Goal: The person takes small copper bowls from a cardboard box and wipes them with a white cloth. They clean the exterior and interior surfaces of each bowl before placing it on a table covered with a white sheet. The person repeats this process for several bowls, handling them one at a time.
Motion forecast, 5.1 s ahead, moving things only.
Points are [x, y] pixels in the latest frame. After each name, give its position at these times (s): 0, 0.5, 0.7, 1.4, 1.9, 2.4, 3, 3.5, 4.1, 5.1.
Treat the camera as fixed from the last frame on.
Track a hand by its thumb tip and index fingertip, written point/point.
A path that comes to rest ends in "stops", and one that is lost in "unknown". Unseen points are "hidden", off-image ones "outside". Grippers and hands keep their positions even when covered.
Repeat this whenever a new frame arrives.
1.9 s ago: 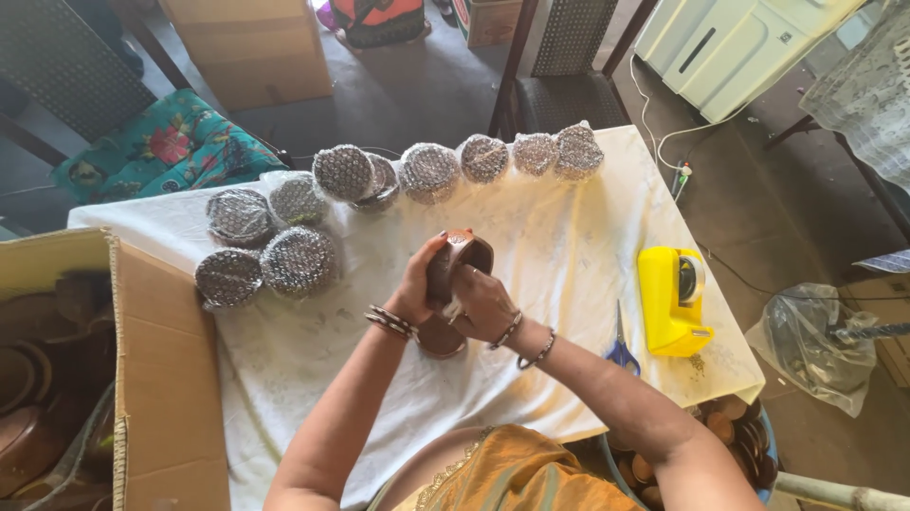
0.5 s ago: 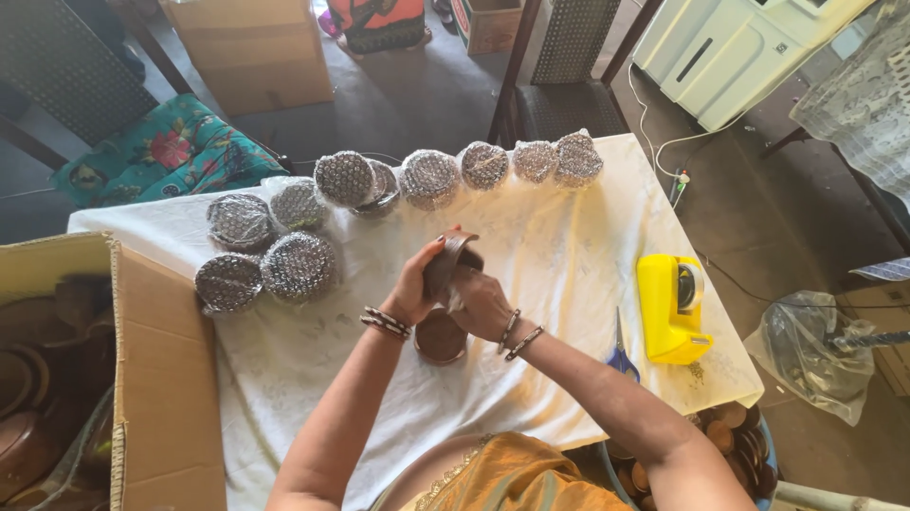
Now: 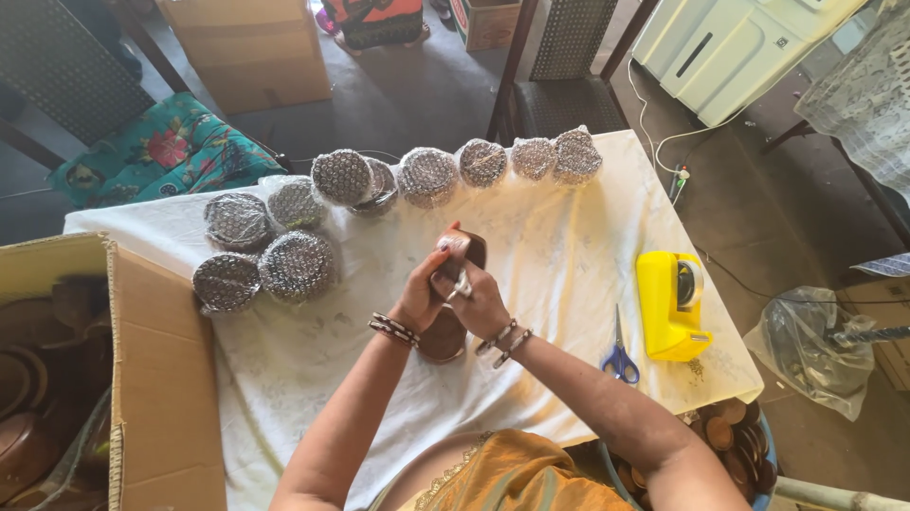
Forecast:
brown notched bowl: [458, 260] [455, 256] [445, 263] [442, 269] [467, 280] [477, 273] [489, 299] [480, 266] [455, 275] [466, 281]
white wiping cloth: [461, 287] [452, 293] [465, 271] [490, 241] [451, 231] [466, 232] [482, 254] [509, 274] [458, 233] [467, 326]
left hand: [442, 248]/[461, 226] [433, 246]/[457, 242] [429, 245]/[455, 246] [406, 238]/[428, 241] [453, 262]/[471, 254] [473, 271]/[490, 263] [500, 336]/[505, 298] [491, 310]/[487, 287] [454, 272]/[473, 262] [437, 270]/[464, 282]
right hand: [433, 293]/[441, 270] [438, 273]/[443, 255] [460, 295]/[451, 281] [473, 241]/[470, 236] [462, 234]/[456, 229] [489, 230]/[473, 229] [502, 245]/[485, 245] [511, 241]/[487, 243] [464, 253]/[453, 235] [445, 334]/[448, 300]

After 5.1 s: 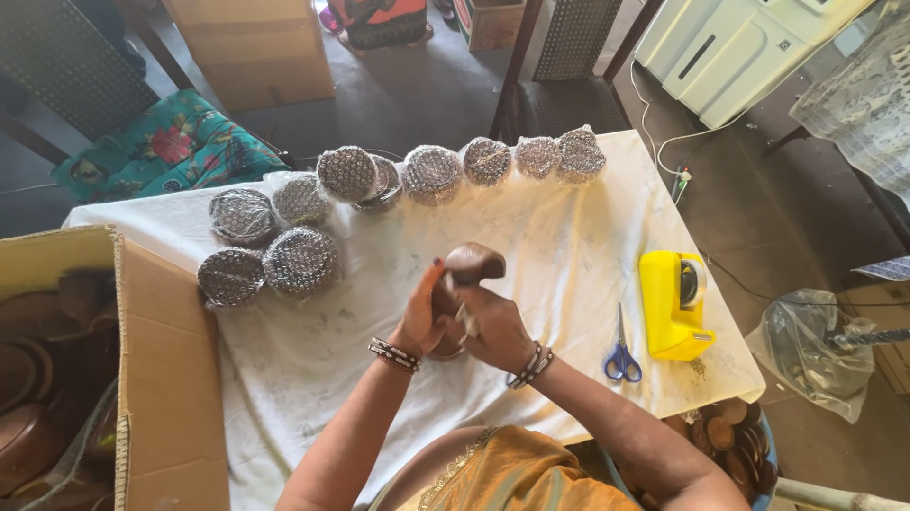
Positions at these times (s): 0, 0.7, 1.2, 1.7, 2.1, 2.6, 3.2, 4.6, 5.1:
brown notched bowl: [466, 277] [445, 268] [441, 273] [441, 273] [441, 273] [446, 280] [467, 292] stops
brown notched bowl: [445, 339] [445, 339] [444, 324] [308, 384] [254, 416] stops
white wiping cloth: [466, 322] [507, 350] [517, 337] [517, 338] [517, 338] [516, 335] [577, 307] [607, 329] [607, 329]
left hand: [437, 266]/[464, 278] [419, 255]/[439, 256] [440, 308]/[414, 282] [291, 371]/[297, 355] [355, 314]/[360, 302] [473, 309]/[473, 293] [450, 327]/[438, 282] [448, 353]/[422, 312] [458, 372]/[428, 335]
right hand: [445, 329]/[448, 295] [512, 351]/[511, 344] [519, 342]/[522, 330] [518, 340]/[523, 332] [518, 339]/[522, 327] [518, 336]/[522, 328] [565, 308]/[579, 297] [686, 482]/[689, 488] [648, 408]/[648, 395]

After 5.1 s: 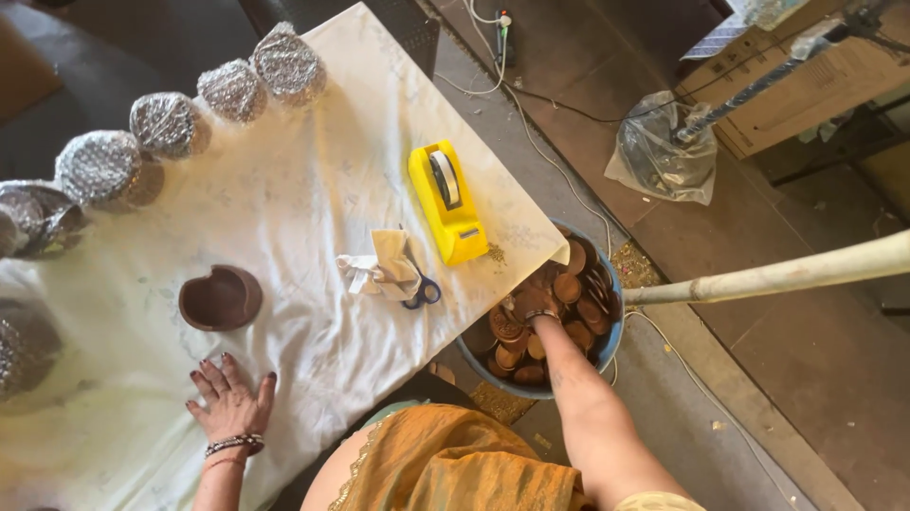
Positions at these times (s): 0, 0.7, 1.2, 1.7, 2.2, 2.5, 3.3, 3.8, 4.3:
dark brown disc: hidden hidden hidden hidden hidden hidden [492, 325] [232, 390] [273, 351]
left hand: [272, 377]/[222, 355] [267, 371]/[217, 353] [264, 374]/[216, 354] [263, 374]/[217, 355] [263, 373]/[216, 357] [261, 371]/[215, 355] [266, 373]/[223, 356] [155, 396]/[219, 344] [160, 409]/[207, 351]
right hand: [512, 300]/[511, 288] [530, 351]/[525, 330] [509, 293]/[520, 305] [472, 262]/[479, 270] [481, 274]/[481, 277] [492, 291]/[489, 290] [498, 337]/[494, 318] [258, 446]/[241, 423] [273, 356]/[271, 325]

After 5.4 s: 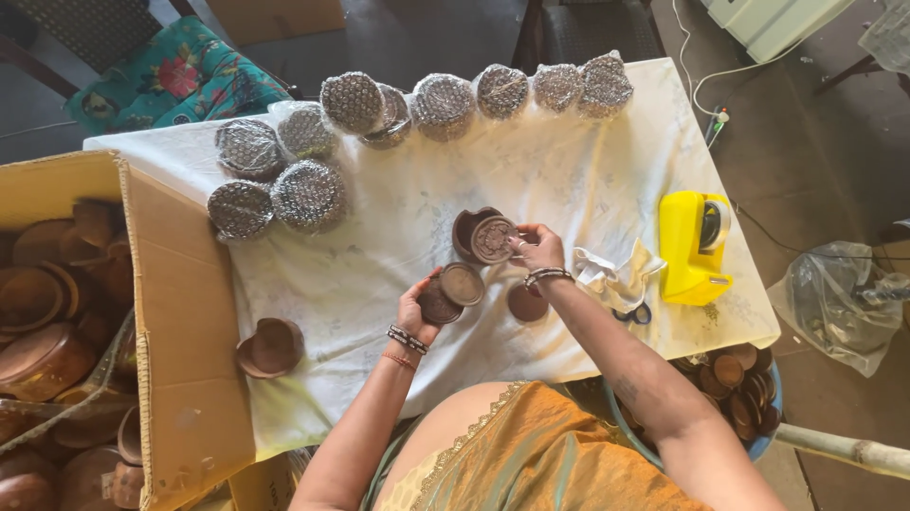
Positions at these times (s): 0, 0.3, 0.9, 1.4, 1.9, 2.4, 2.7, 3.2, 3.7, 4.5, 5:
dark brown disc: [528, 301] [528, 301] [528, 301] [528, 301] [528, 301] [519, 294] [511, 259] [484, 231] stops
light brown rimmed disc: [461, 284] [467, 281] [476, 279] [482, 235] hidden hidden hidden hidden hidden hidden hidden
dark brown patterned disc: [438, 302] [441, 300] [451, 309] [445, 295] [475, 231] [476, 228] [476, 228] hidden hidden hidden hidden
left hand: [427, 279]/[442, 266] [435, 280]/[440, 268] [454, 297]/[451, 278] [435, 281]/[439, 267] [458, 238]/[454, 216] [452, 258]/[448, 238] [424, 283]/[427, 274] [439, 265]/[442, 251] [492, 259]/[498, 227] [478, 290]/[464, 254] [481, 297]/[466, 261]
right hand: [512, 241]/[516, 231] [510, 254]/[508, 254] [492, 270]/[489, 269] [515, 248]/[516, 243] [544, 274]/[541, 275] [510, 317]/[515, 277] [501, 276]/[508, 243] [538, 276]/[534, 272] [574, 302]/[572, 301] [691, 379]/[692, 385] [667, 342]/[666, 340]

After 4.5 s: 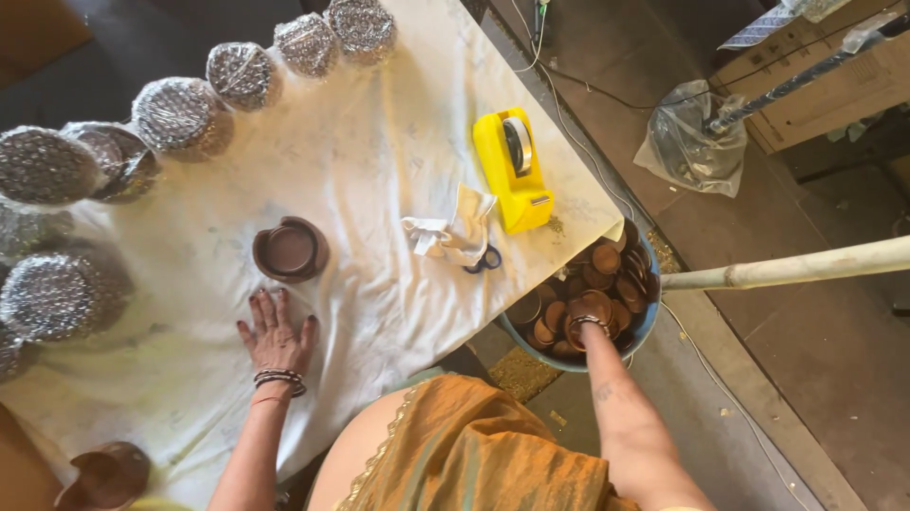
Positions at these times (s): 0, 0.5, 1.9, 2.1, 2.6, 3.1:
white wiping cloth: [449, 231] [449, 231] [449, 231] [449, 231] [449, 231] [473, 271]
reddish brown disc: hidden hidden [429, 286] [324, 253] [282, 253] [282, 253]
left hand: [312, 319]/[280, 289] [319, 326]/[286, 295] [284, 317]/[229, 284] [283, 349]/[249, 312] [275, 307]/[236, 265] [311, 272]/[266, 227]
right hand: [571, 298]/[575, 301] [537, 274]/[538, 271] [449, 283]/[448, 269] [340, 245]/[337, 231] [384, 278]/[383, 270] [457, 295]/[442, 278]

